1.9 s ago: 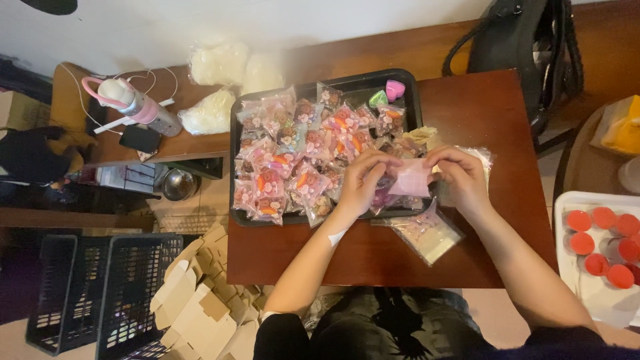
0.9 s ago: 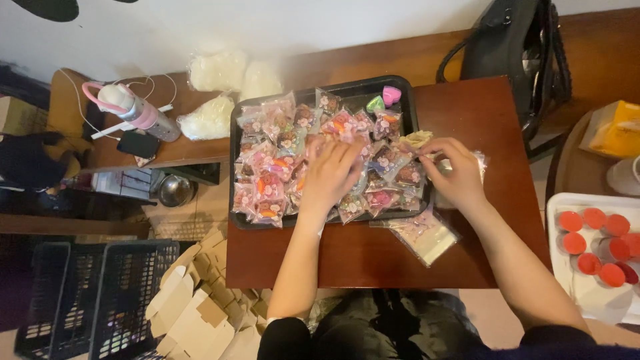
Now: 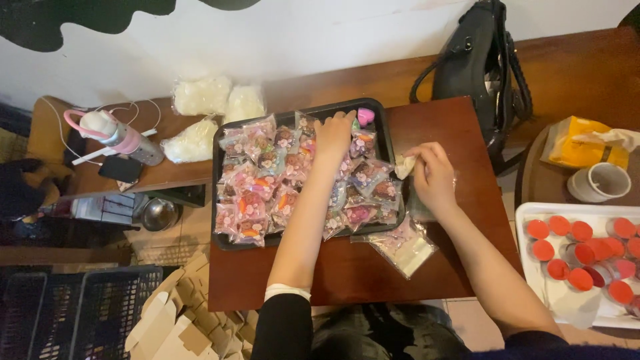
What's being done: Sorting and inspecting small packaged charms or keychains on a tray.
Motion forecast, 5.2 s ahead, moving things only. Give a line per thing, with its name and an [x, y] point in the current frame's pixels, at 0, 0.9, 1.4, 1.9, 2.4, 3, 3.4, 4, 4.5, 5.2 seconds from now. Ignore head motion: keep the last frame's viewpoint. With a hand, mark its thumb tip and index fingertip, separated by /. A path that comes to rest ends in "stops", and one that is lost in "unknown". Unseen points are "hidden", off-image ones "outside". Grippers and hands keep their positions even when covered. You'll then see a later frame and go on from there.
green heart-shaped charm: [355, 124] [374, 146] [370, 176] [380, 182] [377, 183] [371, 184] [375, 186] [373, 183] [368, 186] [359, 182]
crumpled beige wiping cloth: [405, 165] [411, 156] [380, 171] [389, 172] [388, 172] [383, 171] [383, 173] [378, 172] [388, 178] [378, 179]
left hand: [344, 128]/[350, 113] [368, 155]/[362, 115] [367, 189]/[351, 150] [377, 194]/[365, 161] [378, 196]/[370, 166] [377, 196]/[367, 162] [380, 203]/[369, 173] [380, 200]/[365, 170] [379, 201]/[369, 170] [368, 194]/[360, 165]
right hand: [419, 161]/[410, 155] [428, 150]/[429, 141] [374, 184]/[379, 164] [389, 183]/[384, 162] [385, 183]/[374, 168] [381, 186]/[371, 166] [389, 179]/[374, 172] [387, 179]/[374, 170] [383, 182]/[378, 174] [370, 197]/[370, 184]

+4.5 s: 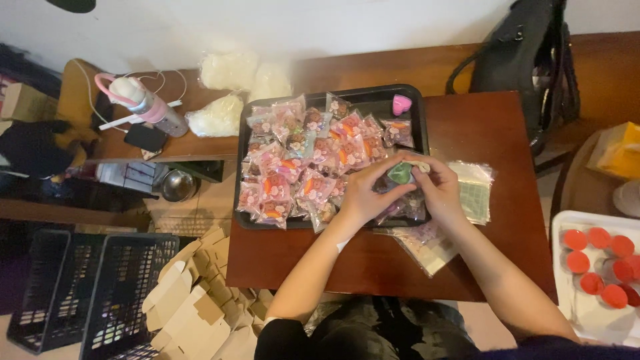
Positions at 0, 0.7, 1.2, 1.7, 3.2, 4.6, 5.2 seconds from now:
green heart-shaped charm: [400, 173] [390, 168] [379, 158] [381, 160] hidden [393, 175] [426, 162]
crumpled beige wiping cloth: [419, 166] [409, 167] [439, 132] hidden [421, 143] stops
green grid-pattern plastic bag: hidden hidden hidden hidden [473, 168] [400, 172] [409, 172]
left hand: [411, 190]/[403, 155] [399, 181]/[392, 150] [392, 169]/[378, 139] [390, 168]/[372, 134] [478, 219]/[496, 187] [408, 187]/[397, 149] [403, 180]/[397, 156]
right hand: [414, 170]/[408, 161] [398, 184]/[400, 171] [447, 131]/[441, 120] [410, 149]/[410, 148] [481, 153]/[486, 150] [415, 181]/[416, 159] [427, 174]/[445, 160]

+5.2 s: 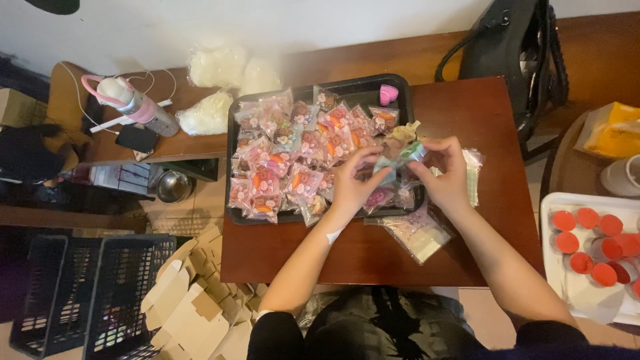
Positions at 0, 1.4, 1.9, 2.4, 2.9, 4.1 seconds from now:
green grid-pattern plastic bag: [394, 163] [403, 176] [393, 176] [395, 185] [399, 185] [397, 175]
left hand: [388, 171]/[381, 147] [397, 189]/[398, 164] [397, 187]/[390, 160] [397, 184]/[400, 161] [405, 191]/[404, 173] [383, 173]/[382, 149]
right hand: [411, 164]/[428, 149] [397, 192]/[423, 170] [407, 176]/[406, 167] [418, 163]/[425, 149] [424, 164]/[434, 160] [409, 172]/[407, 168]

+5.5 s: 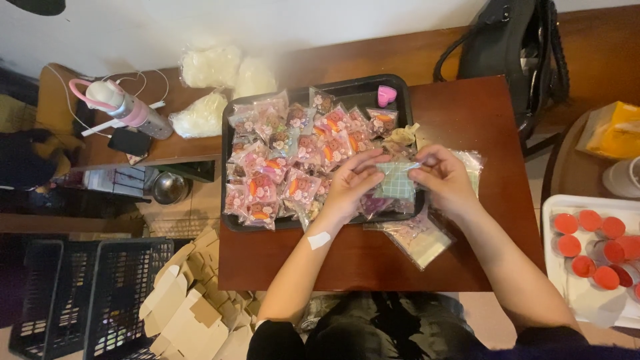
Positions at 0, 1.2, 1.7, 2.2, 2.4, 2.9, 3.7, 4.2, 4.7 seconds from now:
pink heart-shaped charm: [386, 95] [386, 95] [386, 95] [383, 92] [366, 119] [364, 153] [363, 155] [368, 155] [365, 165]
crumpled beige wiping cloth: [403, 135] [403, 135] [403, 135] [401, 135] [400, 135] [397, 136] [363, 137] [364, 144] [357, 150]
green grid-pattern plastic bag: [396, 180] [349, 179] hidden hidden hidden hidden hidden hidden hidden
left hand: [380, 177]/[382, 154] [347, 164]/[357, 153] [388, 179]/[389, 171] [390, 183]/[388, 174] [377, 163]/[367, 140] [374, 166]/[353, 139] [370, 166]/[354, 143] [375, 172]/[361, 150] [373, 172]/[354, 161]
right hand: [413, 174]/[416, 160] [454, 165]/[464, 155] [425, 156]/[420, 139] [376, 103]/[385, 77] [367, 116]/[373, 88] [393, 133]/[391, 116] [367, 146]/[360, 147] [373, 139]/[380, 159] [365, 152]/[351, 132]

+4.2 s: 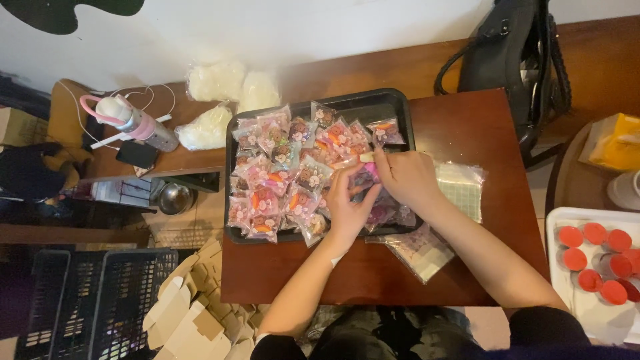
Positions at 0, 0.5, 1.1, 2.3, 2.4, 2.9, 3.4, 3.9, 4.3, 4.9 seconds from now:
pink heart-shaped charm: [371, 169] [368, 178] hidden [395, 184] [401, 189] [446, 215] [474, 206] [478, 210] [476, 206] [392, 179]
crumpled beige wiping cloth: [367, 157] [360, 163] [362, 175] [409, 148] stops
green grid-pattern plastic bag: [459, 189] [459, 189] [459, 189] [459, 189] [459, 189] [482, 149] [485, 160] [483, 156] [520, 135] [407, 197]
left hand: [378, 184]/[364, 163] [377, 185]/[357, 174] [348, 172]/[363, 168] [395, 192]/[388, 176] [403, 199]/[394, 177] [437, 233]/[440, 201] [474, 219]/[464, 195] [475, 221]/[469, 192] [473, 218]/[460, 195] [384, 181]/[394, 172]
right hand: [376, 152]/[383, 172] [369, 165]/[354, 145] [363, 182]/[342, 168] [430, 148]/[431, 139] [443, 189]/[442, 168] [471, 153]/[471, 140] [473, 158]/[474, 147] [481, 144]/[482, 137] [506, 127]/[511, 121] [401, 205]/[399, 177]

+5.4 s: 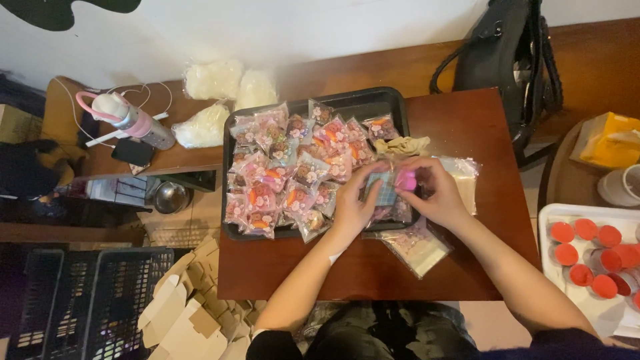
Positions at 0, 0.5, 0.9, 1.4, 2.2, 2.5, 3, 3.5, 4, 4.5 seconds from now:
pink heart-shaped charm: [406, 180] [405, 175] [411, 179] [413, 182] [393, 193] [388, 190] [386, 183] hidden hidden hidden
green grid-pattern plastic bag: [381, 187] [386, 192] [391, 193] [392, 191] [385, 199] [395, 199] [397, 190] [396, 198] [398, 193] [399, 193]
left hand: [383, 184]/[384, 165] [385, 187]/[361, 153] [388, 194]/[375, 168] [395, 201]/[386, 180] [398, 204]/[382, 174] [393, 199]/[375, 172] [391, 193]/[378, 164] [382, 188]/[384, 177] [376, 185]/[383, 175] [376, 184]/[385, 169]
right hand: [399, 194]/[406, 169] [403, 188]/[411, 164] [407, 187]/[418, 168] [406, 190]/[418, 171] [403, 200]/[403, 187] [412, 191]/[418, 170] [411, 183]/[409, 180] [407, 187]/[405, 181] [417, 180]/[414, 179] [418, 178]/[415, 160]

